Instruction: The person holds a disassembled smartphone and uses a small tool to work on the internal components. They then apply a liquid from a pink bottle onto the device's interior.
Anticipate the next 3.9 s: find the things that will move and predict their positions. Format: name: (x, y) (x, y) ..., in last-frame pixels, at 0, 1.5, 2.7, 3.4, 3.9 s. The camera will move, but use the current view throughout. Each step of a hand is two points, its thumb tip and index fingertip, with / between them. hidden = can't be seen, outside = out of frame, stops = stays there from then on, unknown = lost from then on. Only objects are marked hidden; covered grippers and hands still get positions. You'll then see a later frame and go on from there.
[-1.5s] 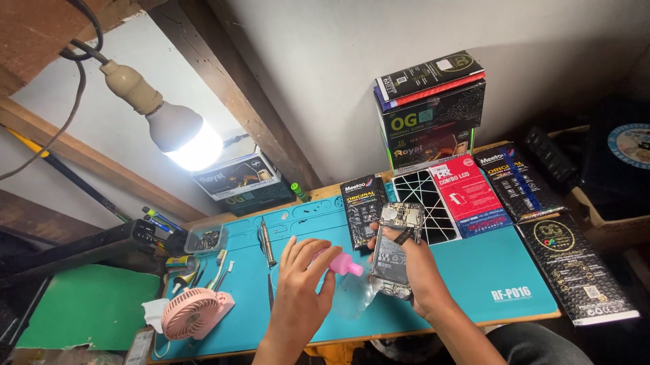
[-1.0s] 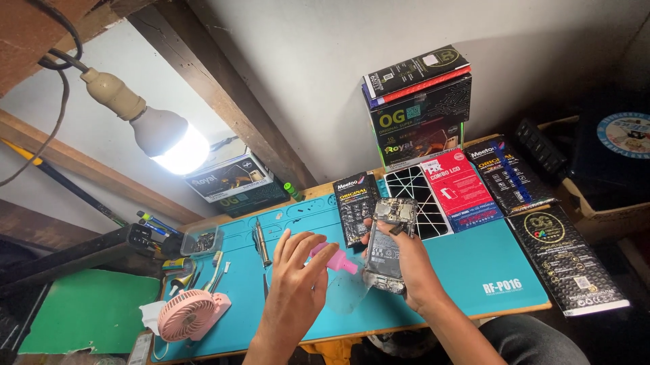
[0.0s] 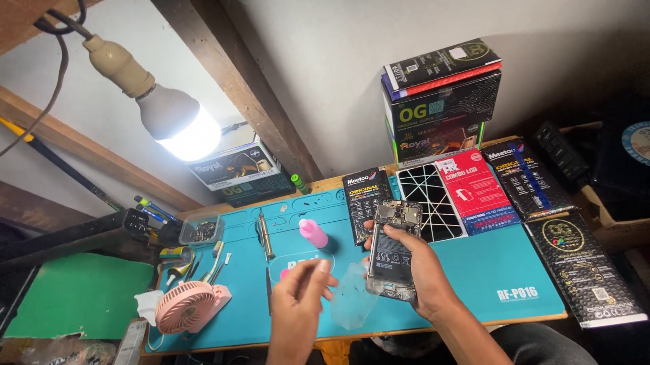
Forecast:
disassembled smartphone: (394, 250) (388, 269) (381, 272) (385, 273) (385, 277)
clear plastic sheet: (352, 298) (353, 312) hidden hidden hidden
left hand: (325, 263)/(330, 262) (358, 274)/(351, 292) (350, 278)/(347, 296) (359, 274)/(353, 295) (355, 280)/(350, 301)
right hand: (386, 226)/(367, 228) (378, 242)/(388, 222) (369, 247)/(384, 218) (376, 249)/(388, 226) (375, 252)/(388, 229)

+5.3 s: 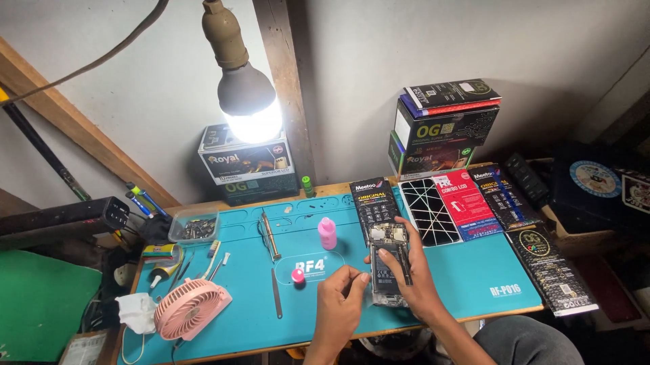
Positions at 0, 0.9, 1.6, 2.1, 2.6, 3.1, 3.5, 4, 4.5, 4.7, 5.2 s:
disassembled smartphone: (389, 265) (394, 261) (389, 262) (388, 259) (383, 260) (399, 256) (414, 247) (417, 254) stops
small pink bottle: (327, 234) (327, 234) (327, 234) (327, 234) (327, 234) (327, 234) (333, 236) (362, 255) (367, 260) (367, 259) (354, 247)
clear plastic sheet: hidden hidden hidden hidden hidden (363, 288) (375, 276) (380, 284) stops
left hand: (367, 276)/(366, 294) (363, 274)/(359, 290) (361, 275)/(355, 294) (360, 274)/(357, 293) (362, 276)/(361, 295) (348, 257)/(340, 261) (347, 240)/(338, 227) (360, 260)/(378, 249) (364, 260)/(382, 252) (363, 260)/(382, 252) (359, 254)/(368, 237)
right hand: (381, 250)/(394, 219) (391, 244)/(413, 223) (382, 244)/(402, 220) (382, 243)/(402, 221) (375, 247)/(387, 220) (391, 240)/(406, 211) (410, 237)/(431, 195) (415, 243)/(437, 202) stops

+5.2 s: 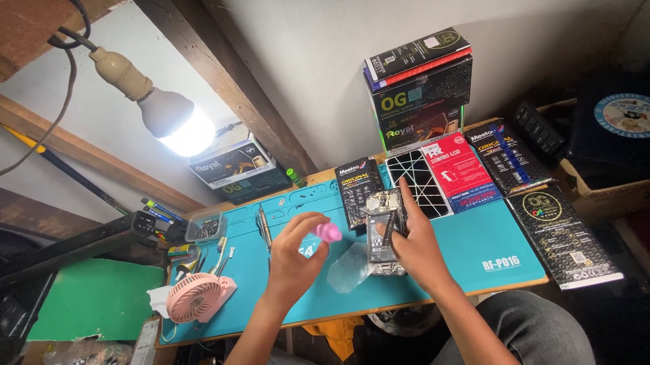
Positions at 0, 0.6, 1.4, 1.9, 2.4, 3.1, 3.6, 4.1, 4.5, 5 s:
disassembled smartphone: (385, 232) (383, 230) (372, 238) (371, 241) (377, 236) (373, 239) (374, 239) (376, 235) (365, 237) (362, 240)
small pink bottle: (325, 232) (315, 221) stops
left hand: (325, 240)/(330, 223) (305, 236)/(297, 216) (350, 254)/(350, 270) (350, 257)/(344, 276) (351, 253)/(345, 276) (349, 253)/(342, 278) (350, 253)/(343, 278) (356, 251)/(350, 273) (351, 257)/(349, 277) (351, 255)/(346, 278)
right hand: (379, 224)/(402, 175) (376, 220)/(401, 176) (364, 226)/(386, 194) (362, 226)/(382, 197) (371, 219)/(390, 193) (367, 224)/(385, 195) (370, 224)/(391, 197) (370, 222)/(389, 190) (357, 225)/(374, 193) (355, 228)/(371, 196)

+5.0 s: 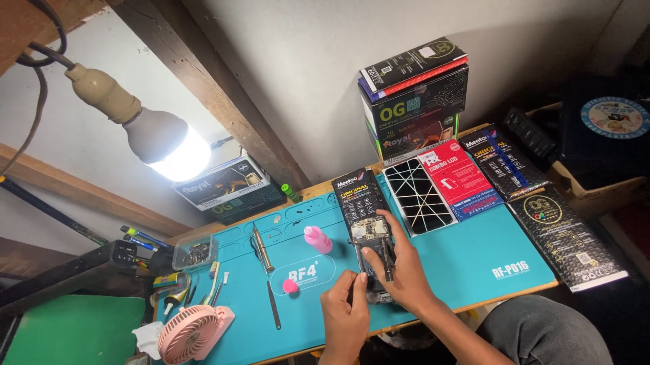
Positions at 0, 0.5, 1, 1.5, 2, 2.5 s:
disassembled smartphone: (373, 259) (380, 257) (391, 246) stops
small pink bottle: (318, 239) (318, 239) (329, 256) (345, 263) (348, 264) (323, 248)
clear plastic sheet: hidden (350, 300) (361, 291) stops
left hand: (361, 274)/(358, 299) (316, 253)/(296, 237) (334, 266)/(333, 247) (338, 269)/(350, 254) (335, 267)/(355, 256) (334, 256)/(328, 238)
right hand: (365, 247)/(378, 211) (374, 244)/(389, 203) (385, 242)/(401, 193) stops

